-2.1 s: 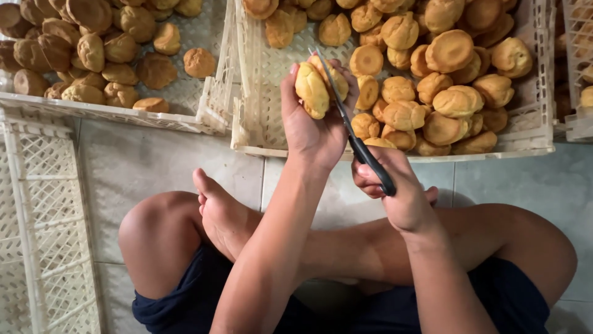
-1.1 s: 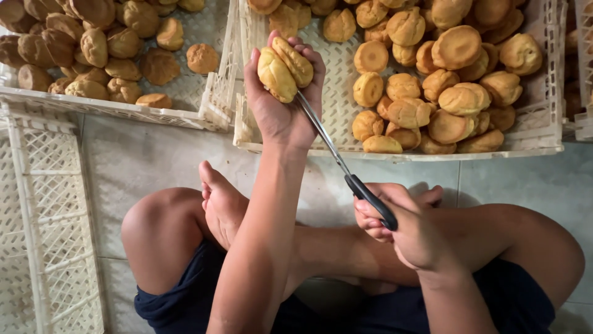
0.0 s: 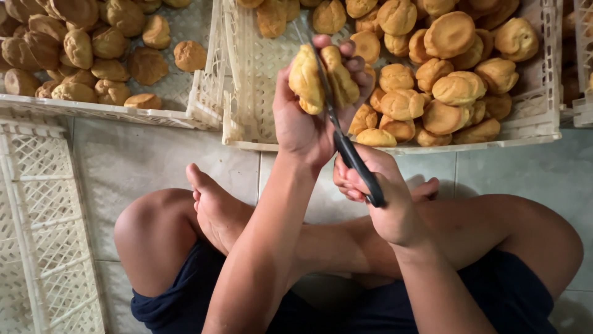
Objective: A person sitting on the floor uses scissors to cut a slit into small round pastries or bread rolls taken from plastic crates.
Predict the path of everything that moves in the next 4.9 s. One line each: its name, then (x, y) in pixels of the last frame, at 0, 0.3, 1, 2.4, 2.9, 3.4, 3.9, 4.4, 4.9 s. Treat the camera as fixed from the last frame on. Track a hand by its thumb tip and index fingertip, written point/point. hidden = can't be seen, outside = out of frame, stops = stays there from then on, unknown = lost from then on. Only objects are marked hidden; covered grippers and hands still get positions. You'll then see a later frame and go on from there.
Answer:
black-handled scissors: (339, 135) (334, 133) (419, 117) (445, 107) (381, 148) (348, 172) (349, 174) (356, 154) (347, 175)
pair of golden pastries: (364, 59) (364, 59) (348, 73) (390, 106) (322, 93) (286, 89) (285, 95) (327, 108) (285, 81)
left hand: (300, 60)/(321, 43) (320, 83)/(323, 53) (356, 78)/(325, 25) (375, 82)/(390, 64) (295, 66)/(315, 56) (255, 70)/(270, 53) (254, 77)/(268, 63) (313, 88)/(319, 70) (262, 63)/(271, 41)
right hand: (348, 172)/(344, 179) (337, 168)/(334, 182) (410, 150)/(406, 156) (403, 121)/(404, 128) (389, 171)/(377, 187) (359, 198)/(360, 207) (360, 197)/(364, 210) (368, 184)/(371, 190) (358, 198)/(364, 212)

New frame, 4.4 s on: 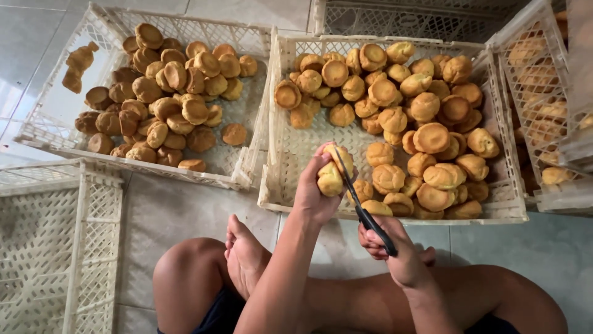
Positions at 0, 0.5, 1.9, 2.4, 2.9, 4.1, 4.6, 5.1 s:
black-handled scissors: (359, 208) (352, 226) (345, 210) (361, 232) (409, 247) (363, 248) (351, 278) (356, 256)
pair of golden pastries: (335, 172) (304, 150) (325, 164) (313, 162) (167, 115) hidden hidden hidden
pair of golden pastries: hidden hidden hidden hidden hidden (316, 206) (312, 197) (331, 210)
left hand: (326, 156)/(331, 143) (290, 136)/(297, 122) (307, 146)/(324, 137) (302, 160)/(318, 140) (207, 103)/(176, 118) (297, 194)/(309, 183) (291, 185)/(305, 174) (310, 193)/(327, 184)
right hand: (369, 233)/(372, 240) (361, 247)/(367, 260) (344, 230)/(351, 245) (377, 251)/(382, 266) (425, 282)/(415, 287) (366, 273)/(364, 281) (364, 293)/(363, 314) (373, 273)/(363, 289)

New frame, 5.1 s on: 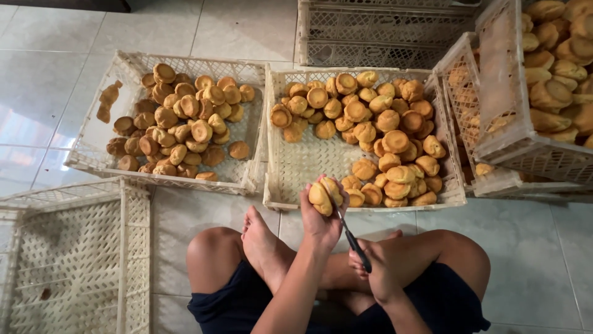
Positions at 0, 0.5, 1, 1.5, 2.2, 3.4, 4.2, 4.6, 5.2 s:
black-handled scissors: (347, 232) (348, 254) (345, 253) (344, 255) (334, 234) (406, 219) (372, 213) (365, 201) (366, 217)
pair of golden pastries: (325, 196) (314, 187) (304, 184) (310, 189) (321, 196) hidden hidden hidden hidden
pair of golden pastries: (363, 196) (363, 196) (363, 196) (363, 196) (363, 196) (351, 194) (349, 208) (335, 208) (336, 209)
left hand: (308, 183)/(321, 175) (298, 175)/(309, 166) (291, 174)/(298, 165) (299, 180)/(303, 171) (313, 190)/(317, 178) (356, 198)/(355, 174) (335, 197)/(338, 183) (314, 195)/(339, 182) (329, 199)/(332, 190)
right hand: (361, 243)/(354, 258) (356, 274)/(359, 285) (355, 272)/(356, 281) (354, 273)/(356, 283) (335, 252)/(335, 262) (381, 243)/(386, 237) (364, 208)/(370, 209) (339, 214)/(360, 211) (346, 228)/(356, 207)

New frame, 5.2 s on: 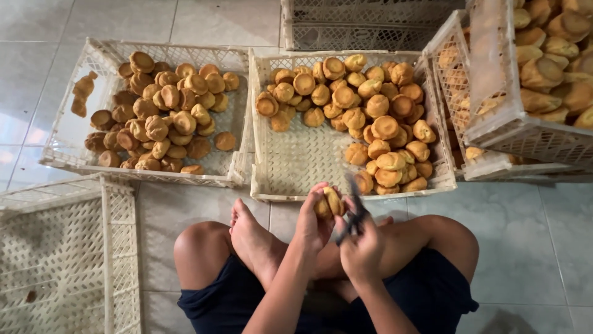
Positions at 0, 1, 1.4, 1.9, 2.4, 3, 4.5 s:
black-handled scissors: (357, 211) (341, 250) (340, 234) (336, 253) (333, 238) (322, 234) (419, 243)
pair of golden pastries: (328, 203) (312, 195) (326, 202) (304, 184) (318, 196) (300, 186) hidden
left hand: (321, 193)/(323, 184) (302, 185)/(307, 176) (318, 192)/(324, 179) (288, 169)/(297, 168) (304, 182)/(311, 178) (286, 181)/(301, 171) (396, 193)/(387, 171)
right hand: (337, 222)/(347, 201) (348, 270)/(351, 276) (342, 253)/(346, 258) (340, 272)/(352, 282) (338, 254)/(343, 265) (327, 257)/(326, 261) (415, 264)/(412, 268)

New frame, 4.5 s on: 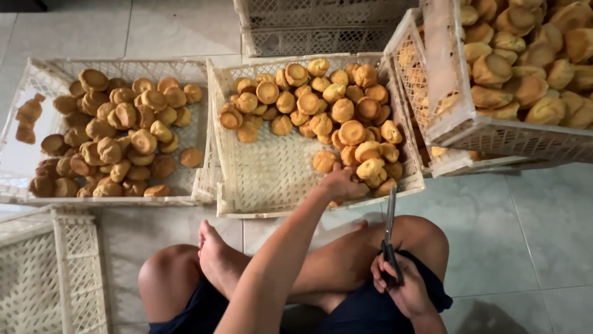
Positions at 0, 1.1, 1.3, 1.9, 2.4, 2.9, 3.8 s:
black-handled scissors: (387, 241) (345, 187) (337, 185) (301, 182) (313, 242) (308, 230) (307, 244)
pair of golden pastries: hidden (279, 185) (278, 184) (280, 191) (260, 188) (277, 196) (259, 184)
left hand: (364, 191)/(354, 169) (285, 191)/(291, 181) (263, 178)/(276, 181) (273, 170)/(284, 167) (257, 172)/(267, 165) (273, 181)/(279, 172) (254, 170)/(261, 161)
right hand: (386, 263)/(383, 267) (312, 198)/(325, 203) (309, 203)/(321, 205) (284, 201)/(302, 201) (322, 258)/(323, 265) (321, 238)/(319, 255) (318, 262)/(318, 268)

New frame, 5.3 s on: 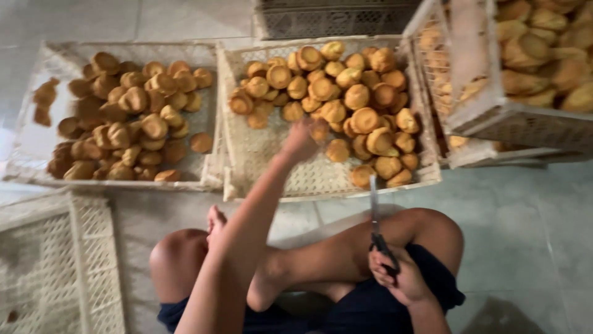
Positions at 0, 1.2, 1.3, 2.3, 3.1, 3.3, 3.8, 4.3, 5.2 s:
black-handled scissors: (376, 232) (361, 202) (369, 201) (336, 269) (334, 255) (330, 247) (336, 272) (336, 272) (312, 245)
pair of golden pastries: hidden (331, 227) (328, 227) (303, 203) (310, 213) (312, 215) (299, 203) (299, 204) (290, 200)
left hand: (311, 137)/(316, 121) (314, 209)/(320, 210) (317, 212)/(326, 197) (288, 196)/(300, 188) (298, 204)/(309, 198) (300, 206)/(309, 199) (287, 194)/(297, 186) (288, 194)/(298, 188) (266, 211)/(274, 195)
right hand: (381, 255)/(379, 261) (353, 218)/(345, 215) (349, 219)/(347, 210) (340, 289)/(340, 297) (339, 275)/(342, 286) (333, 269)/(338, 277) (345, 299)/(349, 305) (346, 281)/(350, 299) (317, 267)/(315, 274)

